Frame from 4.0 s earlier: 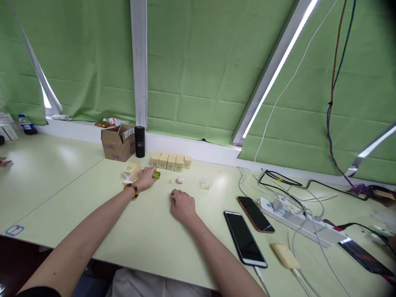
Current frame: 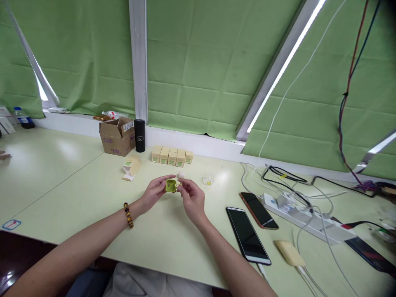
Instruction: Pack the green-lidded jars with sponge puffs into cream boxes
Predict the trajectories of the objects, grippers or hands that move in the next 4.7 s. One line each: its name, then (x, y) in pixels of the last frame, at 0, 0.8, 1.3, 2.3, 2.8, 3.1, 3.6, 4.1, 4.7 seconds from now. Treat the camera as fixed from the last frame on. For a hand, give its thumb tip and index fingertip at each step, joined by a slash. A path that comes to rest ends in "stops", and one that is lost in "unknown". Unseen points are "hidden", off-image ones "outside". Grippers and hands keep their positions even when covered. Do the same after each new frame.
small cream plastic loop pin: (178, 186) hidden hidden hidden hidden hidden (170, 187) (170, 186) (169, 183)
left hand: (168, 181)/(175, 176) (171, 185)/(178, 181) (172, 186)/(179, 183) (174, 187)/(175, 179) (171, 185)/(171, 185) (172, 184)/(171, 188) (171, 184)/(170, 188) (170, 183)/(169, 186) (169, 180)/(168, 184)
right hand: (180, 186)/(178, 182) (178, 189)/(174, 187) (177, 189)/(173, 190) (175, 193)/(175, 179) stops

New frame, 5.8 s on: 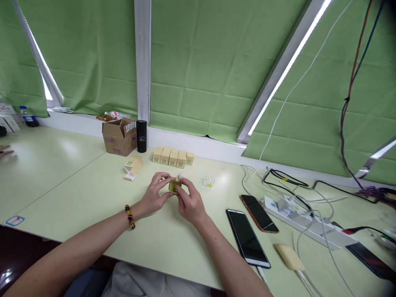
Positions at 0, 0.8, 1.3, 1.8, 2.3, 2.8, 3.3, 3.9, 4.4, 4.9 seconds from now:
green square jar lid: (175, 186) (175, 185) (175, 185) (175, 185) (175, 186) (175, 187) (175, 184) (173, 189) (176, 188) (169, 176)
left hand: (173, 191)/(177, 179) (174, 190)/(177, 178) (173, 190)/(176, 178) (172, 190)/(176, 178) (173, 190)/(177, 177) (173, 190)/(177, 177) (174, 188)/(174, 180) (167, 180)/(167, 191) (171, 192)/(180, 181) (169, 178)/(171, 174)
right hand: (180, 193)/(173, 184) (181, 194)/(173, 186) (181, 193)/(172, 187) (180, 192)/(172, 188) (181, 192)/(173, 187) (181, 192)/(174, 185) (179, 192)/(179, 179) (173, 194)/(175, 182) (175, 192)/(178, 181) (195, 181)/(196, 179)

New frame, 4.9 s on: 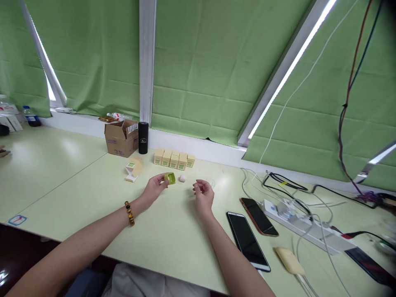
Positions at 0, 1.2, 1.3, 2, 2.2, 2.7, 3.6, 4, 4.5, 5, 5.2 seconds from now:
green square jar lid: (170, 178) (166, 178) (167, 179) (171, 181) (172, 182) (174, 185) (174, 186) (174, 182) (174, 185) stops
pale pink sponge puff: (183, 178) (184, 181) (185, 182) (182, 185) (181, 185) (180, 187) (178, 188) (177, 186) (176, 190) stops
left hand: (171, 180)/(172, 175) (164, 179)/(169, 177) (165, 179)/(169, 178) (172, 182)/(172, 175) (173, 182)/(172, 176) (175, 189)/(174, 179) (175, 191)/(177, 180) (176, 187)/(175, 180) (176, 186)/(178, 188) (177, 189)/(182, 185) (178, 188)/(181, 183)
right hand: (195, 183)/(197, 181) (186, 183)/(185, 180) (186, 185)/(186, 180) (182, 187)/(184, 180) (181, 186)/(182, 180) (179, 187)/(179, 181) (177, 187)/(180, 184) (174, 191)/(179, 181) (179, 193)/(176, 183) stops

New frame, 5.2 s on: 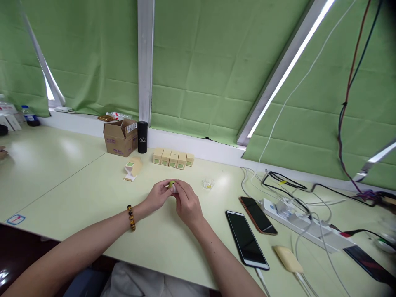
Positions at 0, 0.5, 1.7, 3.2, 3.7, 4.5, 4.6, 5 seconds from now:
green square jar lid: (171, 185) (172, 185) (172, 185) (170, 186) (170, 185) (172, 185) (172, 185) (179, 187)
left hand: (176, 187)/(180, 182) (178, 187)/(182, 186) (177, 187)/(177, 193) (175, 188)/(179, 184) (179, 188)/(178, 188) (179, 189)/(178, 190) (178, 188)/(178, 191) (175, 184)/(180, 185)
right hand: (177, 193)/(172, 182) (179, 192)/(175, 180) (179, 194)/(176, 181) (178, 195)/(174, 182) (175, 195)/(174, 180) (177, 193)/(174, 182) (178, 193)/(176, 181) (177, 193)/(181, 180)

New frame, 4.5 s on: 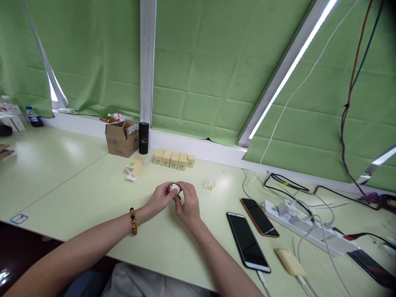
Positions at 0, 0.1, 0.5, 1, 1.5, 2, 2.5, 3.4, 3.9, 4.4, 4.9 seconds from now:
green square jar lid: (173, 186) (173, 185) (180, 188) (179, 189) (173, 187) (168, 179) (166, 178) (166, 178) (169, 182) (170, 185) (171, 188)
pale pink sponge puff: (175, 188) (175, 189) (175, 188) (178, 183) (178, 188) (172, 181) (170, 181) (170, 179) (173, 185) (175, 188) (176, 190)
clear plastic jar with yellow sticker: (209, 185) (209, 185) (209, 185) (209, 185) (209, 185) (207, 185) (183, 185) (189, 188) (182, 189) (180, 190) (179, 192)
left hand: (180, 190)/(179, 191) (179, 189)/(179, 192) (176, 185)/(181, 186) (179, 195)/(180, 179) (178, 195)/(176, 181) (174, 187)/(170, 175) (173, 184)/(169, 174) (172, 184)/(169, 173) (175, 191)/(171, 176) (177, 194)/(173, 180) (178, 198)/(174, 182)
right hand: (178, 194)/(175, 183) (179, 194)/(177, 182) (178, 194)/(182, 181) (180, 190)/(189, 178) (188, 184)/(188, 180) (204, 191)/(212, 181) (190, 185)/(189, 187) (190, 190)/(188, 179) (179, 195)/(181, 183) (174, 194)/(182, 186) (176, 196)/(181, 187)

